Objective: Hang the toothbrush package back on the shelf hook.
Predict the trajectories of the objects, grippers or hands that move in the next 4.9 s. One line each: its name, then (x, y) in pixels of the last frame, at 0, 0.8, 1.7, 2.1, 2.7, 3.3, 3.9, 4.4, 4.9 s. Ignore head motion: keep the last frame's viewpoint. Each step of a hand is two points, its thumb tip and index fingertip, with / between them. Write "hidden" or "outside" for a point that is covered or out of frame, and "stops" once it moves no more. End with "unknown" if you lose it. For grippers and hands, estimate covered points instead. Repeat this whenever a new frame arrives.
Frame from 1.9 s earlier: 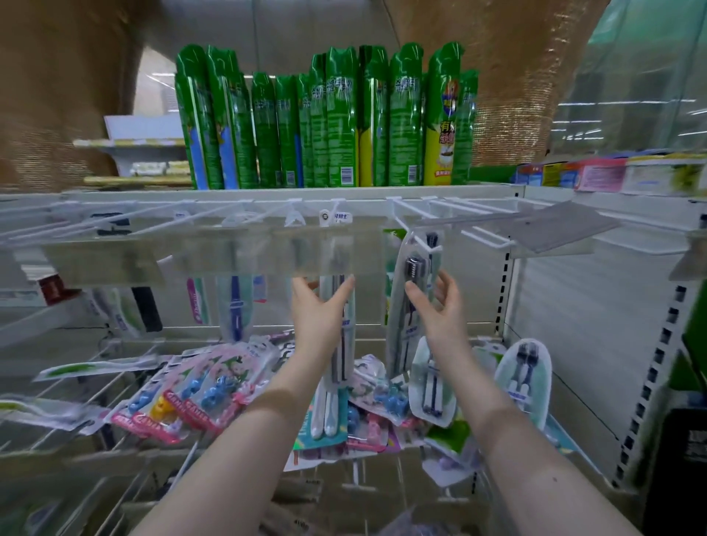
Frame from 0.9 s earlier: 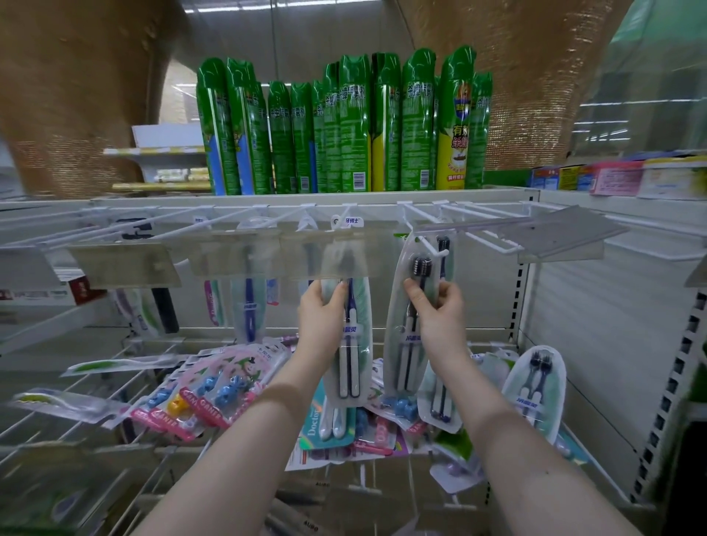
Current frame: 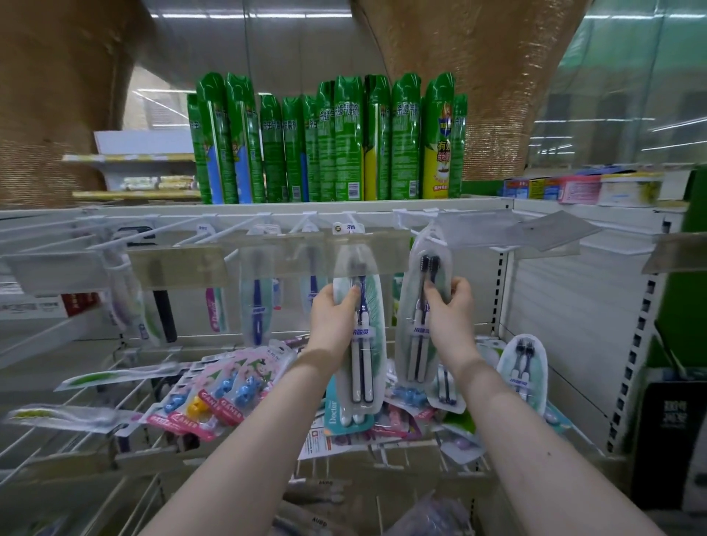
twin toothbrush pack with dark bristles: (360, 326) (367, 343) (470, 488) (474, 482) (475, 418) (507, 376) (472, 348) (469, 348) (457, 350)
twin toothbrush pack with dark bristles: (422, 309) (435, 348) outside outside (657, 474) outside (648, 356) (664, 355) (643, 361)
left hand: (355, 285)/(360, 291) (357, 295)/(352, 296) (458, 412)/(451, 408) (469, 408)/(459, 401) (469, 357)/(465, 354) (500, 326)/(489, 322) (473, 300)/(441, 296) (463, 303)/(458, 303) (452, 305)/(444, 306)
right hand: (431, 278)/(433, 282) (442, 296)/(446, 299) (575, 404)/(586, 409) (588, 402)/(585, 397) (574, 354)/(566, 360) (587, 316)/(581, 325) (543, 296)/(546, 303) (541, 288)/(548, 296) (522, 291)/(539, 304)

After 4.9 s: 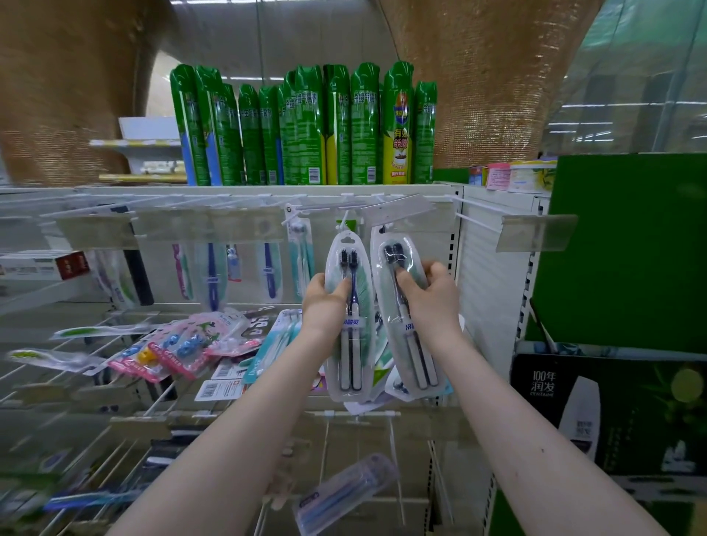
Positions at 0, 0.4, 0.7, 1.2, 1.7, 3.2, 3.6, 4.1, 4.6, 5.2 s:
twin toothbrush pack with dark bristles: (350, 316) (342, 312) (335, 306) (343, 292) (346, 288) (388, 323) (411, 318) (417, 310) (403, 312) (390, 304)
twin toothbrush pack with dark bristles: (407, 313) (395, 306) (383, 292) (382, 283) (385, 270) (371, 259) stops
left hand: (347, 276)/(344, 278) (339, 275)/(340, 279) (333, 270)/(335, 271) (339, 261)/(341, 261) (341, 257)/(343, 261) (383, 288)/(386, 288) (372, 281)/(375, 287) (374, 274)/(376, 282) (362, 273)/(367, 281) (378, 287)/(369, 290)
right hand: (399, 265)/(409, 276) (388, 262)/(394, 270) (389, 286)/(390, 281) (392, 273)/(391, 273) (394, 257)/(395, 254) (390, 303)/(397, 299) (416, 302)/(424, 296) (420, 295)/(429, 291) (404, 295)/(414, 289) (390, 283)/(399, 280)

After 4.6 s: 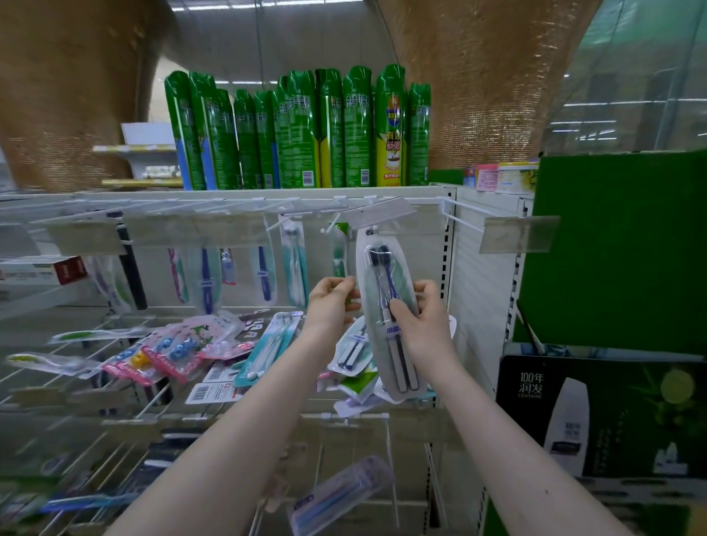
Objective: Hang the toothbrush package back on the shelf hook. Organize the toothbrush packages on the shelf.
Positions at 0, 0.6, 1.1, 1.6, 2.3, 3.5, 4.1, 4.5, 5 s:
twin toothbrush pack with dark bristles: (390, 315) (379, 307) (377, 281) (379, 276) (378, 276) (372, 277) stops
left hand: (349, 276)/(354, 284) (366, 290)/(357, 293) (365, 273)/(356, 269) (372, 272)/(362, 268) (367, 283)/(358, 277) (169, 308)/(166, 305) (143, 307)/(143, 306) (171, 289)/(168, 285) (202, 285)/(203, 275)
right hand: (390, 297)/(400, 291) (378, 286)/(387, 283) (380, 272)/(387, 264) (384, 278)/(392, 265) (390, 290)/(394, 276) (210, 328)/(220, 311) (180, 306)/(201, 288) (184, 295)/(223, 281) (194, 293)/(223, 281)

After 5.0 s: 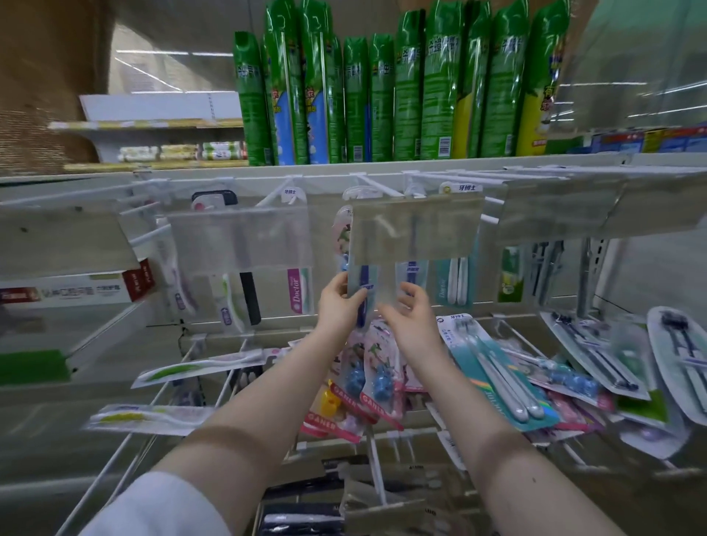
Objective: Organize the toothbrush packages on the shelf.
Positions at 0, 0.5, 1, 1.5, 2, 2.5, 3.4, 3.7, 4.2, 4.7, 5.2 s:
single blue toothbrush pack: (362, 271) (350, 273) (345, 282) (347, 303) (394, 355) (472, 404) (506, 338) (496, 332) (473, 318) (451, 301) (426, 282)
left hand: (365, 290)/(365, 277) (349, 281)/(346, 265) (346, 283)/(343, 287) (343, 316)/(344, 335) (375, 398)/(373, 423) (456, 445)/(467, 470) (455, 332)/(456, 341) (445, 324)/(451, 334) (442, 305)/(455, 317) (442, 282)/(453, 294) (404, 257)/(409, 265)
right hand: (375, 302)/(396, 283) (379, 300)/(396, 279) (393, 310)/(405, 282) (409, 342)/(417, 303) (410, 400)/(416, 384) (511, 444)/(506, 438) (557, 340)/(557, 356) (551, 324)/(533, 328) (524, 307)/(504, 291) (488, 294)/(487, 279) (453, 268)/(449, 256)

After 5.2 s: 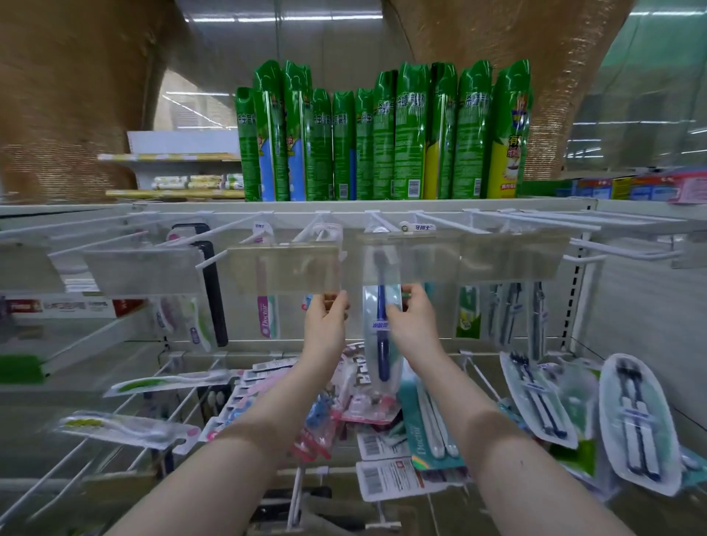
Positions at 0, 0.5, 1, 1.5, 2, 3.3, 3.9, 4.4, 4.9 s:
single blue toothbrush pack: (382, 315) (383, 295) (375, 297) stops
slim white and green toothbrush pack: (197, 312) (197, 312) (197, 312) (197, 312) (197, 312) (193, 294) (149, 284) (131, 290) (71, 311)
left hand: (343, 290)/(347, 299) (329, 295)/(332, 299) (327, 318)/(327, 325) (285, 368)/(283, 375) (193, 381)/(184, 387) (212, 314)/(195, 313) (172, 311)/(148, 324) (148, 315)/(142, 320) (92, 323)/(91, 324)
right hand: (392, 303)/(389, 291) (393, 307)/(399, 291) (391, 334)/(402, 316) (325, 388)/(337, 363) (242, 398)/(253, 373) (187, 339)/(204, 321) (177, 343)/(195, 325) (159, 343)/(171, 325) (132, 338)/(142, 319)

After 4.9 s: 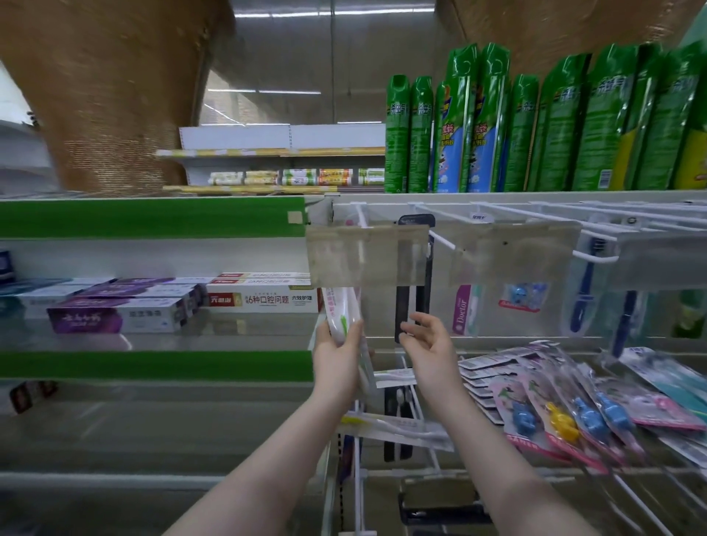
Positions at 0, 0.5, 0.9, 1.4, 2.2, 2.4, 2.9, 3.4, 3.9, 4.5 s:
slim white and green toothbrush pack: (344, 304) (358, 291) (359, 281) (362, 291) (369, 307) (369, 307) (369, 307) hidden hidden hidden
left hand: (359, 316)/(349, 318) (372, 318)/(362, 314) (370, 297)/(362, 310) (381, 325)/(359, 326) (516, 333)/(479, 318) (620, 351)/(580, 332) outside outside outside outside
right hand: (400, 333)/(405, 313) (397, 332)/(402, 311) (406, 333)/(412, 315) (415, 338)/(420, 319) (551, 349)/(557, 328) (674, 376)/(686, 350) outside outside outside outside

